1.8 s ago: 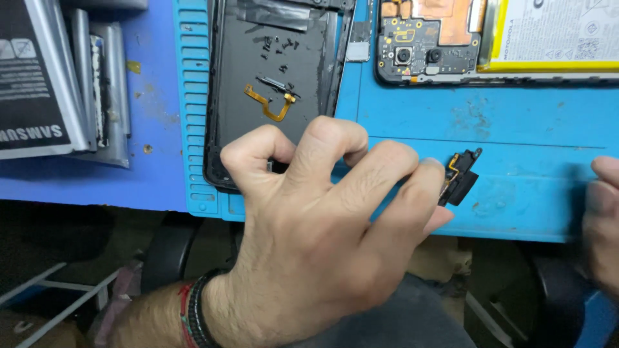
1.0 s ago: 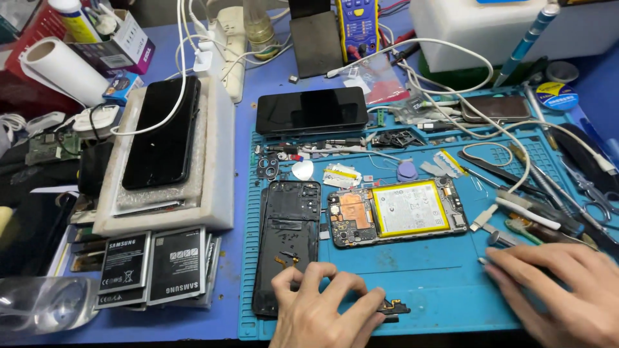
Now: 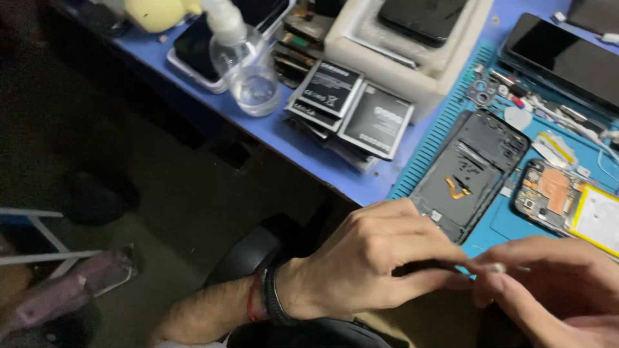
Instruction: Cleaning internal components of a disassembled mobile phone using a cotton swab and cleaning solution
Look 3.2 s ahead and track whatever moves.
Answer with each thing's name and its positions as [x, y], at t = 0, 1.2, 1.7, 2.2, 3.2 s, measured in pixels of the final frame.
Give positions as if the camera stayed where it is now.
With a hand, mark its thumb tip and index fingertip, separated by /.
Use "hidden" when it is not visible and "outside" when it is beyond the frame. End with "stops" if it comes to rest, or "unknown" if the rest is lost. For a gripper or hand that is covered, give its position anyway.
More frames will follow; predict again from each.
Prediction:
white cotton swab: [497, 269] [97, 171] [112, 166] [155, 151] [183, 163]
clear spray bottle: [242, 64] [247, 167] [230, 149] [224, 61] [202, 76]
left hand: [465, 276]/[470, 259] [93, 189]/[129, 222] [104, 195]/[146, 217] [153, 177]/[174, 199] [182, 191]/[195, 211]
right hand: [484, 273]/[495, 256] [120, 192]/[192, 181] [98, 145]/[177, 158] [177, 45]/[176, 10] [239, 167]/[227, 174]

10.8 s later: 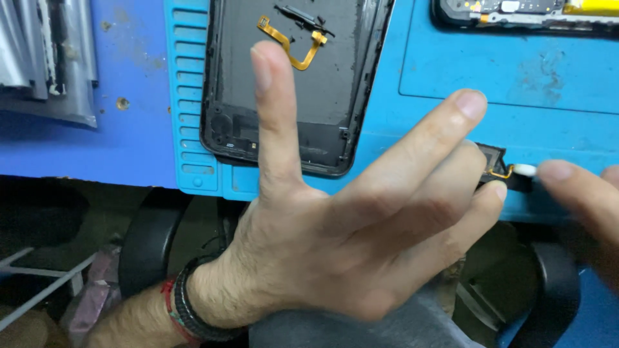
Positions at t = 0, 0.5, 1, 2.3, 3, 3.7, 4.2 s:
white cotton swab: hidden [517, 172] [505, 170] hidden [507, 151] [503, 149] [495, 155]
small black phone speaker module: [498, 167] [495, 166] [487, 162] [495, 182] [493, 171] stops
left hand: [478, 209]/[478, 186] [485, 202]/[485, 178] [476, 203]/[481, 179] [473, 190]/[479, 167] [492, 205]/[479, 179] [481, 196]/[481, 181] [476, 193]/[477, 179]

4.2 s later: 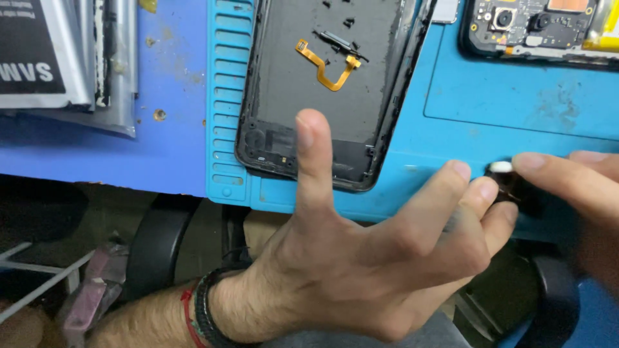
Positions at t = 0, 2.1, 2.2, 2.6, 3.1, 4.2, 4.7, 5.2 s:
white cotton swab: [504, 167] [527, 171] [514, 172] [581, 158] [529, 156] [527, 198] [584, 187] [537, 185]
small black phone speaker module: [511, 188] [520, 192] [519, 190] [521, 191] [519, 188] [553, 203] [564, 214] [535, 192]
left hand: [498, 207]/[499, 193] [505, 233]/[515, 204] [506, 232]/[516, 205] [505, 218]/[513, 203] [511, 230]/[516, 197] [506, 273]/[549, 233] [537, 276]/[560, 237] [492, 220]/[552, 201]
right hand: [544, 210]/[538, 165] [573, 223]/[557, 170] [581, 223]/[548, 172] [570, 208]/[552, 161] [580, 221]/[555, 150] outside/[556, 185] outside/[614, 168] [612, 211]/[581, 179]

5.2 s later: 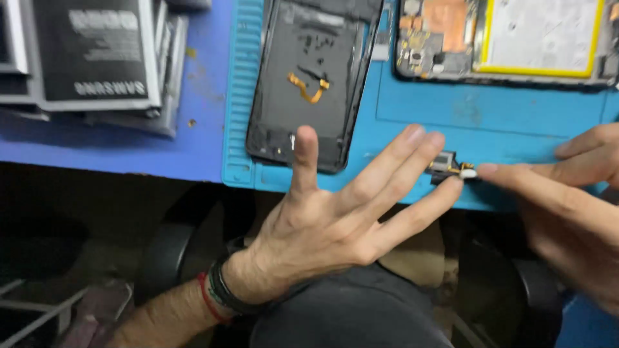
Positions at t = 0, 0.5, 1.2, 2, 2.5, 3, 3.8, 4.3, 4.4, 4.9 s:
white cotton swab: [470, 174] [442, 176] [441, 175] [435, 177] [446, 181] [418, 163] [427, 162] [434, 146] [456, 140] [444, 150]
small black phone speaker module: [450, 167] [440, 166] [434, 163] [440, 160] [440, 164] [427, 172] [429, 169] [435, 164] [437, 164] [446, 164]
left hand: [425, 191]/[462, 173] [434, 194]/[445, 176] [421, 193]/[436, 173] [423, 191]/[439, 172] [426, 198]/[437, 179] [426, 187]/[430, 175] [426, 181]/[429, 174] [424, 180]/[434, 168] [428, 180]/[439, 174] [446, 191]/[445, 173]
right hand: [526, 190]/[495, 165] [522, 196]/[475, 185] [521, 232]/[473, 183] [515, 229]/[467, 198] [513, 222]/[490, 196] [495, 202]/[452, 175] [509, 214]/[452, 176] [531, 198]/[463, 160] [515, 183]/[498, 145] [538, 186]/[466, 167]

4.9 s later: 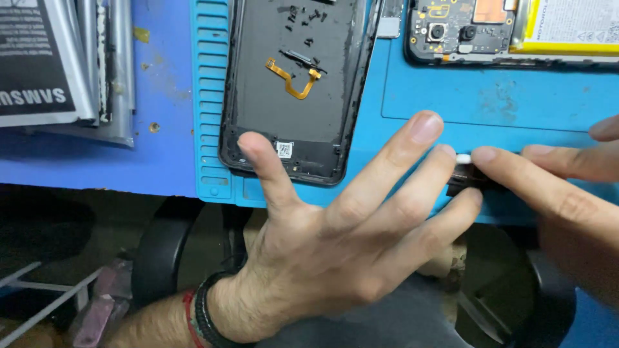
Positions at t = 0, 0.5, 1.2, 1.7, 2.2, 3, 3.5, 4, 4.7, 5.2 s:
white cotton swab: [465, 159] [500, 164] [498, 180] [546, 168] [594, 143] [594, 143] [594, 143] [557, 163] [502, 192] [498, 192]
small black phone speaker module: [468, 178] [486, 175] [486, 174] [486, 175] [485, 174] [473, 173] [486, 173] [488, 176] [482, 179] [480, 179]
left hand: [468, 214]/[466, 188] [483, 221]/[484, 187] [484, 217]/[487, 183] [483, 206]/[483, 188] [485, 218]/[481, 189] [482, 226]/[472, 195] [478, 204]/[481, 194] [474, 227]/[469, 200] stops
right hand: [574, 188]/[486, 165] [555, 187]/[510, 163] [554, 231]/[516, 188] [564, 197]/[559, 169] [533, 209]/[520, 187] [502, 191]/[491, 166] [529, 168]/[523, 114] unknown

